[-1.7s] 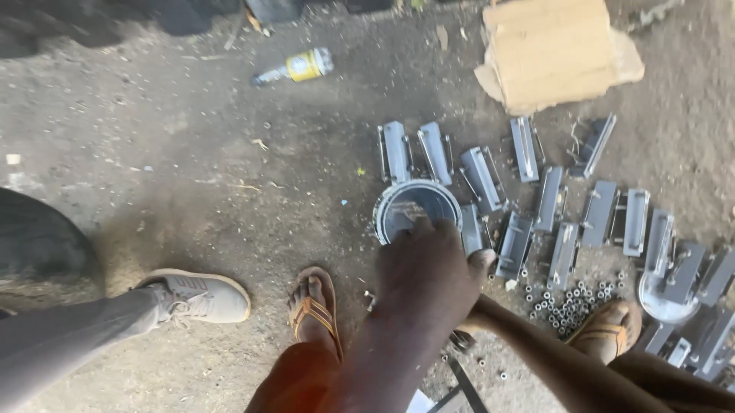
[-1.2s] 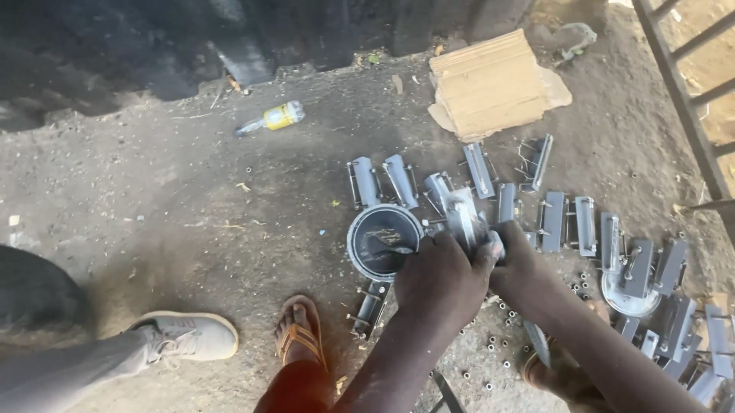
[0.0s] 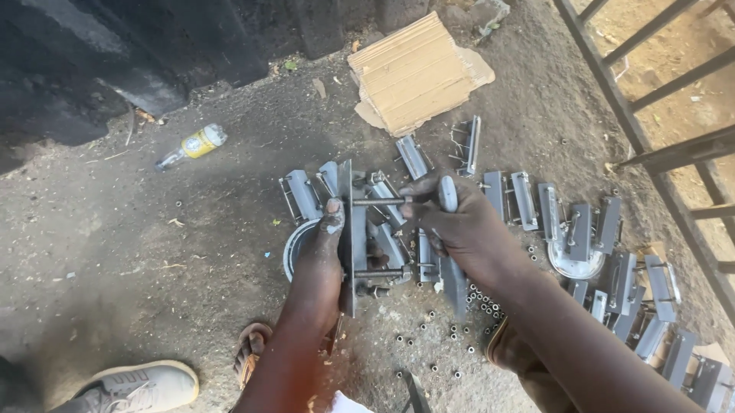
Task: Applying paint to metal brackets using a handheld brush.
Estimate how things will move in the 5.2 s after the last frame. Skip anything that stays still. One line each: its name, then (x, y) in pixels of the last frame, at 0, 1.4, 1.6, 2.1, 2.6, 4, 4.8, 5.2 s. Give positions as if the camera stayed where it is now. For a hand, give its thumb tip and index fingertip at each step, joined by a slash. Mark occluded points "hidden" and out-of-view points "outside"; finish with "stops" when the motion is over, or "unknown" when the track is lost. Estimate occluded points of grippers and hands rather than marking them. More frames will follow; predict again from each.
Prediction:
gray paintbrush: (451, 257) (444, 268) (450, 263) (450, 260) (452, 274) (416, 297) (419, 300) (413, 297)
unpainted metal angle bracket: (355, 239) (357, 250) (359, 247) (361, 251) (351, 248) (319, 238) (327, 235) (317, 235)
small steel nut: (408, 201) (402, 212) (409, 213) (416, 216) (398, 211) hidden hidden hidden
small steel nut: (407, 273) (406, 285) (406, 282) (409, 286) (401, 280) (372, 248) (383, 253) (374, 246)
left hand: (337, 208)/(373, 234) (337, 208)/(372, 236) (332, 213)/(369, 238) (324, 221)/(352, 240) (326, 213)/(351, 227) (283, 223)/(326, 228) (295, 219)/(337, 230) (285, 210)/(329, 218)
right hand: (409, 207)/(408, 203) (402, 206)/(386, 208) (411, 199)/(400, 202) (413, 195)/(409, 203) (403, 211)/(398, 231) (372, 255)/(362, 250) (374, 238)/(364, 245) (375, 256)/(361, 248)

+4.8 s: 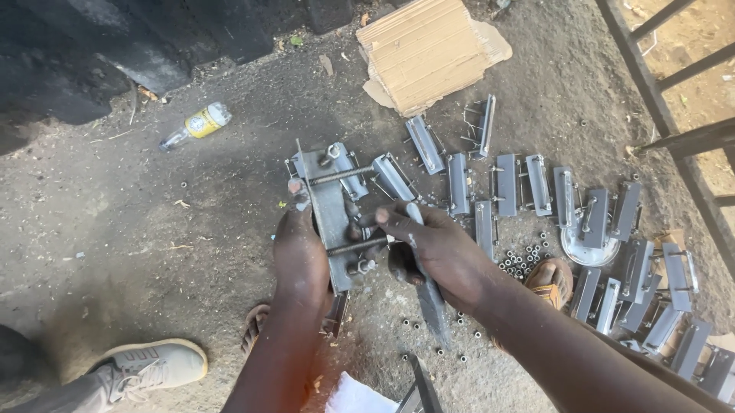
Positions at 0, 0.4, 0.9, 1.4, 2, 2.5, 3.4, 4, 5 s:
gray paintbrush: (427, 287) (421, 283) (427, 288) (424, 283) (424, 287) (404, 222) (386, 237) (377, 244) (381, 235)
unpainted metal angle bracket: (332, 218) (321, 218) (330, 218) (324, 217) (317, 217) (314, 236) (317, 236) (321, 240) (316, 235)
left hand: (298, 202)/(342, 214) (288, 192)/(334, 200) (307, 190)/(343, 204) (294, 188)/(336, 205) (287, 198)/(327, 202) (270, 222)/(301, 216) (276, 221)/(307, 211) (279, 219)/(311, 214) (273, 213)/(309, 206)
right hand: (381, 222)/(370, 229) (381, 241)/(367, 233) (382, 227)/(372, 230) (379, 228)/(369, 220) (382, 216)/(374, 229) (373, 241)/(387, 234) (350, 254)/(373, 240) (336, 258)/(369, 246) (341, 249)/(370, 243)

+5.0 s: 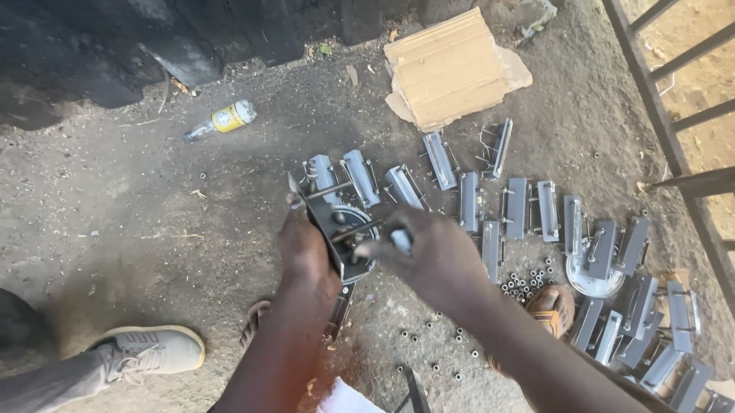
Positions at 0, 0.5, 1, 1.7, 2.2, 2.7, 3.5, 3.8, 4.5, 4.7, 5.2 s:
gray paintbrush: (401, 240) (417, 228) (406, 235) (411, 231) (402, 242) (402, 244) (397, 244) (395, 249) stops
unpainted metal angle bracket: (334, 235) (334, 234) (344, 236) (344, 239) (346, 242) (343, 243) (350, 241) (348, 242) (348, 236) (352, 230) (349, 230)
left hand: (297, 210)/(331, 206) (298, 208)/(331, 203) (309, 208)/(341, 209) (314, 213)/(344, 216) (316, 208)/(338, 217) (321, 208)/(341, 220) (330, 206)/(346, 217) (328, 209)/(340, 223) (330, 198)/(348, 212) (333, 196)/(348, 204) (324, 192)/(351, 201)
right hand: (363, 249)/(389, 247) (387, 239)/(401, 239) (370, 238)/(384, 247) (384, 234)/(390, 243) (375, 253)/(379, 247) (385, 268)/(380, 254) (385, 253)/(367, 256) (383, 263)/(370, 260) (386, 268)/(371, 262) (388, 259)/(371, 257) (388, 253)/(378, 251)

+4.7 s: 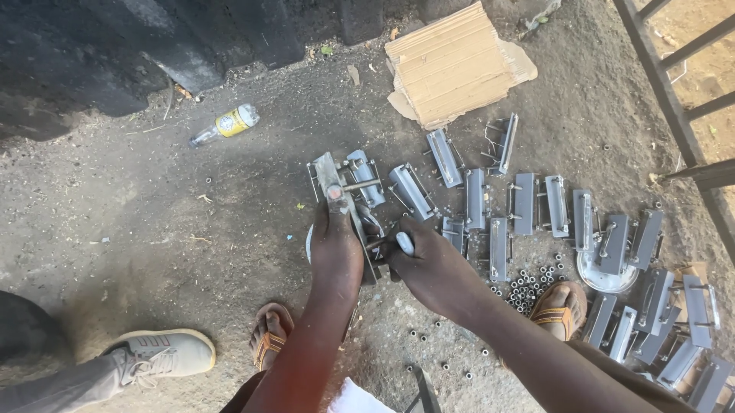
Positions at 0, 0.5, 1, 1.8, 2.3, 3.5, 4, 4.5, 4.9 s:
gray paintbrush: (404, 243) (404, 248) (407, 242) (455, 263) (464, 200) (454, 204) (455, 200) (473, 237) (464, 262)
unpainted metal angle bracket: (355, 229) (352, 230) (347, 229) (343, 229) (390, 212) (386, 207) (383, 208) (390, 208) (397, 211)
left hand: (335, 196)/(350, 203) (326, 191)/(353, 200) (321, 197)/(346, 203) (328, 201)/(348, 203) (382, 227)/(382, 230) (382, 222)/(378, 228) (377, 221)/(374, 223) (390, 219)/(385, 223) (397, 224)/(391, 222)
right hand: (392, 258)/(375, 257) (392, 252)/(382, 250) (389, 257)/(391, 257) (427, 221)/(409, 217) (446, 207)/(431, 186) (439, 206)/(414, 182) (436, 207)/(421, 181) (437, 195)/(432, 181) (428, 185)/(416, 207)

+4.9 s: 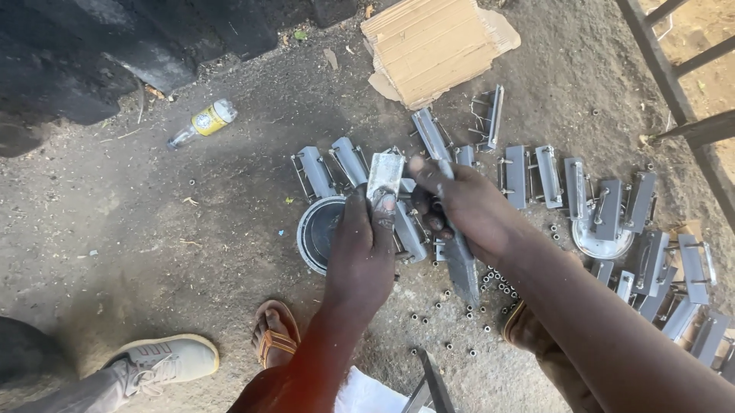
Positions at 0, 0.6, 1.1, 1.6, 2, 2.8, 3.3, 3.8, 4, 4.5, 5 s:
gray paintbrush: (456, 243) (457, 238) (458, 240) (453, 241) (454, 240) (455, 234) (408, 216) (433, 253) (437, 256) (412, 216) (436, 246)
unpainted metal angle bracket: (384, 197) (396, 201) (390, 194) (389, 195) (395, 197) (377, 220) (364, 219) (343, 219) (359, 225) (386, 214) (354, 205)
metal clamp strip with bolts: hidden hidden hidden hidden hidden (376, 212) (372, 216) (410, 207) (402, 214) (382, 203) (396, 200)
left hand: (384, 211)/(379, 208) (393, 218)/(384, 211) (383, 208)/(377, 200) (383, 214)/(375, 201) (388, 212)/(377, 201) (395, 204)/(362, 193) (367, 193)/(353, 194) (331, 193)/(320, 198) (339, 198)/(347, 199) (383, 212)/(379, 198) (342, 208)/(340, 203)
right hand: (412, 167)/(403, 191) (427, 176)/(415, 178) (426, 172)/(418, 183) (415, 180)/(412, 179) (427, 170)/(415, 174) (438, 173)/(425, 179) (373, 232)/(383, 240) (401, 187)/(394, 207) (393, 218)/(384, 233) (385, 231)/(398, 239) (391, 233)/(395, 233)

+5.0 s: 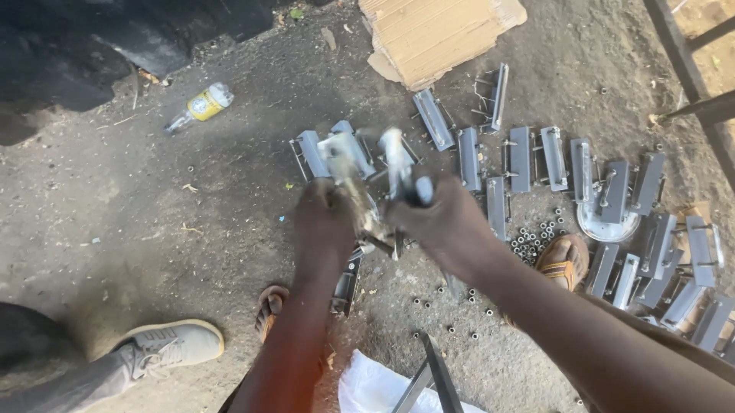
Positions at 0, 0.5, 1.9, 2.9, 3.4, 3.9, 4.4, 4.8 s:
gray paintbrush: (436, 229) hidden (494, 233) (510, 210) (516, 218) (506, 199) (413, 187) (354, 153)
unpainted metal angle bracket: (353, 189) (373, 214) (407, 186) (432, 182) (412, 241) (377, 201) (305, 156) (250, 243)
metal clamp strip with bolts: (396, 184) (466, 250) (459, 269) stops
left hand: (340, 192)/(338, 187) (366, 190)/(364, 196) (313, 164)/(368, 171) (367, 227)/(357, 207) (411, 233)/(400, 249) (347, 219)/(353, 235) (271, 194)/(276, 196) (219, 242)/(230, 241)
right hand: (391, 216)/(395, 217) (459, 264)/(466, 265) (483, 143)/(473, 171) (474, 127)/(478, 153) (465, 144)/(462, 172) (520, 92)/(486, 123) (465, 104)/(434, 169) (374, 152)/(377, 148)

